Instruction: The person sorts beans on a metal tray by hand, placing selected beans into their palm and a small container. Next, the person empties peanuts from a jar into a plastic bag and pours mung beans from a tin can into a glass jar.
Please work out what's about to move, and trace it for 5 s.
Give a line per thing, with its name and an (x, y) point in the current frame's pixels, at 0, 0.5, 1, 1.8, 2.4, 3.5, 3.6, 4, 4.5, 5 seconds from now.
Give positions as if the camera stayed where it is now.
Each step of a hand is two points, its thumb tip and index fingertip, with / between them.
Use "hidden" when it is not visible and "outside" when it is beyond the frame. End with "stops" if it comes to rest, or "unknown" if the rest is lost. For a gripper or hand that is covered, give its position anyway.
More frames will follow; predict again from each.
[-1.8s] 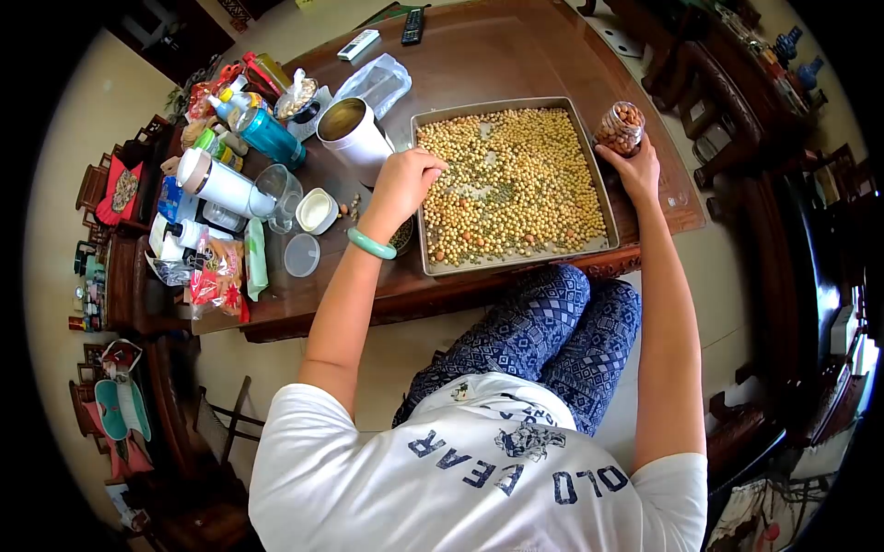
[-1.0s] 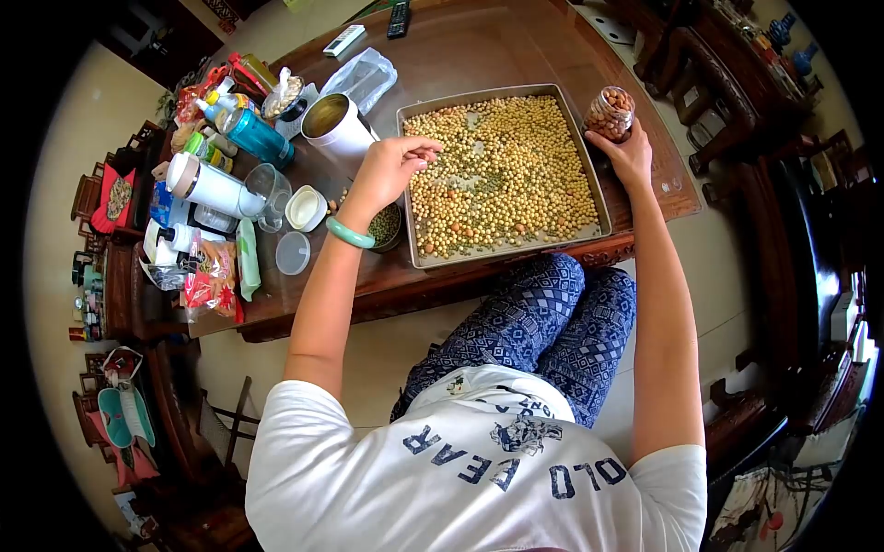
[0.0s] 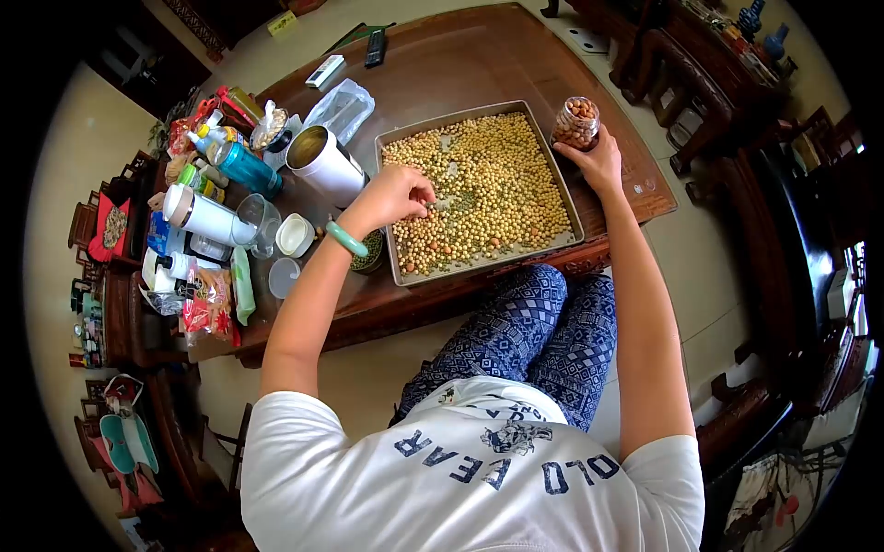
left hand: (422, 213)/(429, 200) (426, 221)/(430, 213) (449, 189)/(449, 190) (590, 107)/(589, 100) (447, 181)/(459, 174) (421, 253)/(427, 245) stops
right hand: (557, 145)/(585, 125) (557, 146)/(586, 124) (558, 147)/(590, 125) (557, 148)/(587, 123) (558, 148)/(587, 126) (479, 207)/(474, 196) (463, 210)/(459, 199) (459, 212)/(457, 197) (468, 194)/(461, 188) (490, 205)/(493, 199)

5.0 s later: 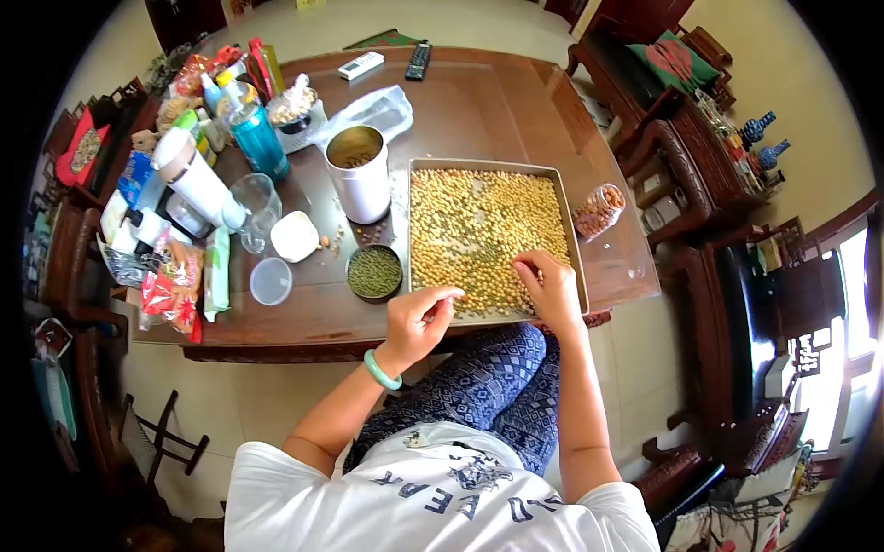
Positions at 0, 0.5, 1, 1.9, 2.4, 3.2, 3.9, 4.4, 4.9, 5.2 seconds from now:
clear glass jar: (598, 211) (598, 211) (598, 211) (598, 211) (598, 211) (598, 211) (601, 208) (636, 194) (684, 229) (641, 256)
translucent white plastic bag: (370, 115) (370, 115) (377, 84) (518, 138) (521, 164) (528, 222) (452, 260) (568, 256) (627, 261) (611, 267)
left hand: (450, 298)/(459, 291) (373, 94)/(378, 93) (357, 87)/(362, 74) (486, 144)/(513, 119) (490, 172)/(512, 144) (504, 245)/(531, 217) (423, 291)/(440, 240) (549, 250)/(558, 230) (622, 259)/(614, 247) (616, 260)/(609, 228)
right hand: (519, 265)/(521, 260) (537, 292)/(538, 284) (591, 329)/(593, 324) (577, 315)/(579, 307) (549, 306)/(550, 293) (573, 274)/(579, 248) (578, 221)/(624, 199) (614, 207)/(634, 190) (667, 242)/(684, 220) (625, 273)/(649, 243)

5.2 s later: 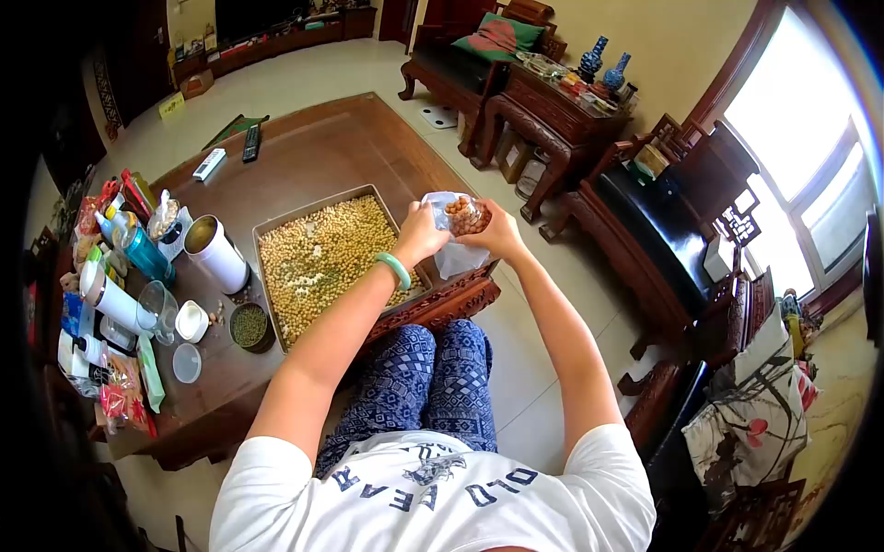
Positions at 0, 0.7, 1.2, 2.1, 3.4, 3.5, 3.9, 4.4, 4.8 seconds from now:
clear glass jar: (468, 218) (450, 216) (452, 216) (472, 192) (321, 166) (308, 171) (305, 176) (299, 183) (272, 203)
left hand: (445, 232)/(430, 208) (440, 239)/(426, 212) (440, 244)/(423, 216) (435, 240)/(419, 212) (244, 359)/(206, 361) (245, 360)/(210, 364) (245, 358)/(209, 358) (255, 343)/(210, 325) (268, 340)/(219, 309)
right hand: (458, 240)/(476, 203) (461, 215)/(452, 200) (459, 213)/(445, 202) (476, 200)/(454, 184) (310, 179)/(333, 145) (299, 184)/(321, 150) (298, 193)/(315, 156) (293, 202)/(308, 166) (263, 227)/(275, 176)

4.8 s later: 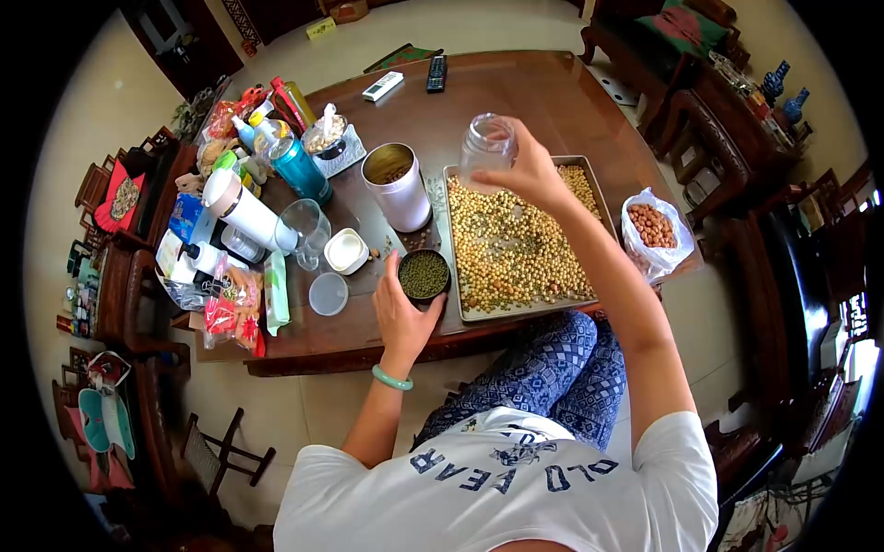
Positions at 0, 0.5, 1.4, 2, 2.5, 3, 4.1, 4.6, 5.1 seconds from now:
clear glass jar: (488, 152) (462, 225) (522, 228) (534, 229) stops
small round tin of mung beans: (423, 275) (400, 283) (489, 214) (511, 201) (520, 197) stops
left hand: (440, 295)/(394, 252) (421, 299)/(381, 263) (500, 247)/(490, 187) (513, 235)/(518, 173) (516, 227)/(529, 169) (515, 227)/(531, 168) (514, 226)/(531, 168) (514, 226)/(535, 168) (514, 223)/(548, 171)
right hand: (474, 176)/(494, 122) (458, 257)/(466, 192) (535, 250)/(525, 205) (531, 257)/(537, 201) (533, 257)/(543, 200) (531, 258)/(541, 201) (528, 256)/(539, 197) stops

